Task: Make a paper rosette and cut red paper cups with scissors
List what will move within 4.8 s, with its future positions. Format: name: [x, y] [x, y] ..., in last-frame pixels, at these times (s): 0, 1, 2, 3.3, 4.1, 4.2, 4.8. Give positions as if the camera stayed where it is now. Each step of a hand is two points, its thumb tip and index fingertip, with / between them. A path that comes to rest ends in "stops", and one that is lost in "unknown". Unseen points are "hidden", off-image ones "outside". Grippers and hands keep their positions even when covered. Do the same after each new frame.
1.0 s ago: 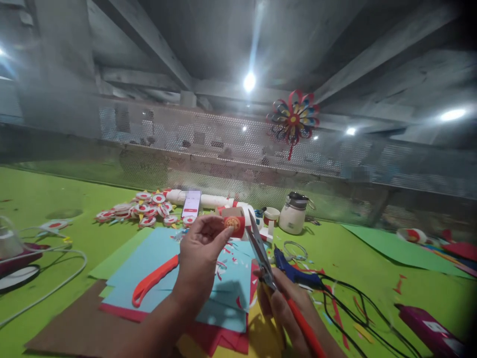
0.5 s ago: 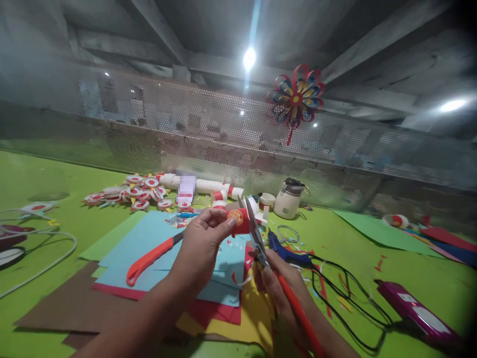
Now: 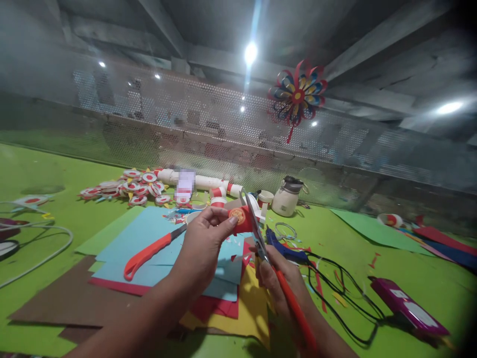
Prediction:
scissors with red and yellow handles: [262, 254] [261, 252] [268, 244] [296, 241] [257, 265] stops
red cup cutout with gold emblem: [238, 218] [239, 220] [230, 219] [264, 244] [228, 206] [230, 208] [231, 211]
cut-open white and red cup wall: [254, 207] [252, 208] [219, 241] stops
left hand: [239, 217]/[229, 218] [241, 218]/[230, 220] [232, 215]/[224, 215] [261, 251]/[263, 252] [225, 212]/[222, 213] [227, 214]/[224, 215] [228, 217]/[223, 218]
right hand: [260, 262]/[249, 256] [259, 257]/[244, 253] [264, 245]/[257, 255] [275, 244]/[281, 230] [254, 276]/[241, 252] [253, 277]/[241, 254] [253, 273]/[242, 249]

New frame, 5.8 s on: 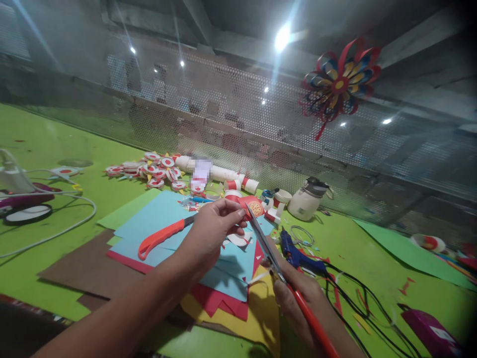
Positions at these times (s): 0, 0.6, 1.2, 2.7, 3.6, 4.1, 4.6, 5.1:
scissors with red and yellow handles: [276, 268] [274, 270] [274, 271] [271, 270] [308, 253] [289, 253] [279, 268] [280, 271]
red cup cutout with gold emblem: [253, 207] [253, 207] [253, 206] [242, 200] [273, 263] [250, 213] [241, 203] [245, 207]
left hand: [249, 211]/[245, 214] [251, 212]/[245, 214] [251, 211]/[245, 213] [239, 200]/[231, 206] [282, 250]/[281, 248] [252, 211]/[249, 216] [244, 202]/[241, 206] [246, 205]/[246, 209]
right hand: [273, 278]/[259, 257] [272, 276]/[258, 265] [272, 276]/[259, 272] [281, 286]/[259, 278] [288, 260]/[284, 237] [285, 258]/[272, 261] [283, 282]/[261, 264] [280, 283]/[262, 265]

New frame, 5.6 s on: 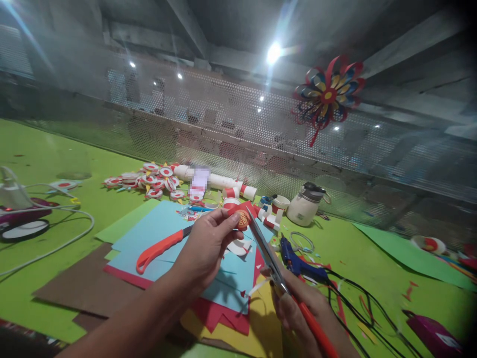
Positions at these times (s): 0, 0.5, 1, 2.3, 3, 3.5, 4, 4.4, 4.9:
scissors with red and yellow handles: [279, 281] [279, 282] [277, 281] [277, 283] [277, 286] [277, 284] [275, 282] [282, 264] [296, 261]
red cup cutout with gold emblem: [242, 218] [242, 218] [243, 218] [240, 221] [240, 223] [242, 224] [239, 223] [246, 228] [262, 262]
left hand: [243, 216]/[241, 219] [244, 216]/[242, 218] [244, 216]/[242, 218] [239, 210]/[238, 221] [240, 211]/[239, 222] [240, 213]/[243, 226] [241, 214]/[240, 225] [247, 217]/[249, 225] [267, 249]/[264, 242]
right hand: [279, 292]/[262, 276] [278, 294]/[262, 274] [275, 292]/[261, 276] [275, 293]/[260, 286] [273, 295]/[261, 286] [273, 292]/[258, 287] [273, 287]/[260, 290] [273, 274]/[272, 290] [280, 273]/[274, 257]

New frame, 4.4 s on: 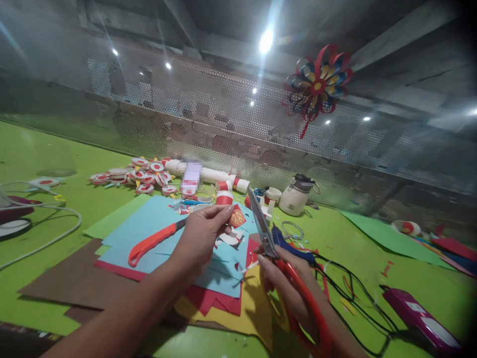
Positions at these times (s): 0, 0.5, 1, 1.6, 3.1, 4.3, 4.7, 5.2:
scissors with red and yellow handles: [270, 249] [282, 244] [283, 247] [294, 245] [264, 265] [264, 268] [278, 238] [270, 247]
red cup cutout with gold emblem: [236, 218] [251, 248] [264, 258] [269, 255] [234, 205] [228, 218] [225, 218] [225, 228]
left hand: [237, 206]/[239, 214] [255, 235]/[254, 230] [269, 250]/[265, 255] [266, 252]/[269, 258] [232, 204]/[227, 209] [231, 211]/[228, 217] [227, 212]/[222, 214] [229, 225]/[228, 220]
right hand: [261, 258]/[261, 273] [268, 257]/[263, 243] [270, 250]/[265, 254] [278, 251]/[278, 239] [258, 275]/[248, 271] [257, 268]/[252, 276] [267, 242]/[271, 240] [273, 260]/[274, 253]

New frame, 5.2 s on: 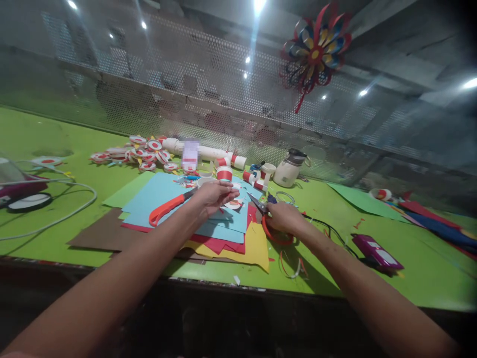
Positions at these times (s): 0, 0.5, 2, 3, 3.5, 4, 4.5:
red cup cutout with gold emblem: [230, 192] hidden hidden hidden [181, 175] [183, 174] [197, 183]
cut-open white and red cup wall: [234, 204] [230, 193] [243, 194] [245, 197] stops
short cut paper cup base: [206, 183] [206, 183] [206, 183] [206, 183] [221, 168] [250, 180] [256, 181]
left hand: [233, 190]/[232, 185] [226, 207]/[230, 202] [224, 199]/[226, 196] [207, 184]/[209, 179] [183, 169]/[180, 162] [189, 174]/[189, 165] [207, 183]/[205, 176]
right hand: [269, 218]/[270, 214] [232, 202]/[236, 200] [254, 216]/[259, 219] [230, 181]/[232, 188] [228, 178]/[229, 179] [256, 174]/[251, 172] unknown

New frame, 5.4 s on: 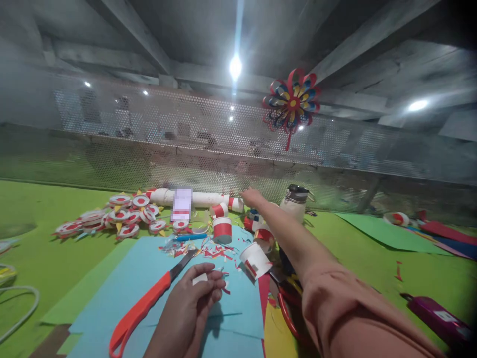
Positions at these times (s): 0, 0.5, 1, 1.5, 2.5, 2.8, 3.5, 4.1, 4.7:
red cup cutout with gold emblem: [200, 278] [199, 276] [190, 261] hidden hidden hidden hidden hidden hidden
cut-open white and red cup wall: [255, 262] [255, 262] [255, 262] [255, 262] [255, 262] [255, 262] [250, 265] [233, 261] [232, 264]
whole red and white paper cup: [236, 204] [241, 195] [247, 220] [229, 280] [236, 200] [236, 201] [238, 205] stops
left hand: [217, 282]/[212, 266] [213, 281]/[208, 263] [203, 267]/[200, 249] [235, 241]/[244, 243] [226, 312]/[240, 304] [226, 320]/[240, 319] [211, 290]/[217, 265] [211, 291]/[216, 283] [224, 288]/[227, 293]
right hand: [243, 200]/[244, 195] [246, 195]/[246, 190] [258, 215]/[260, 219] [240, 253]/[248, 264] [237, 196]/[241, 196] unknown

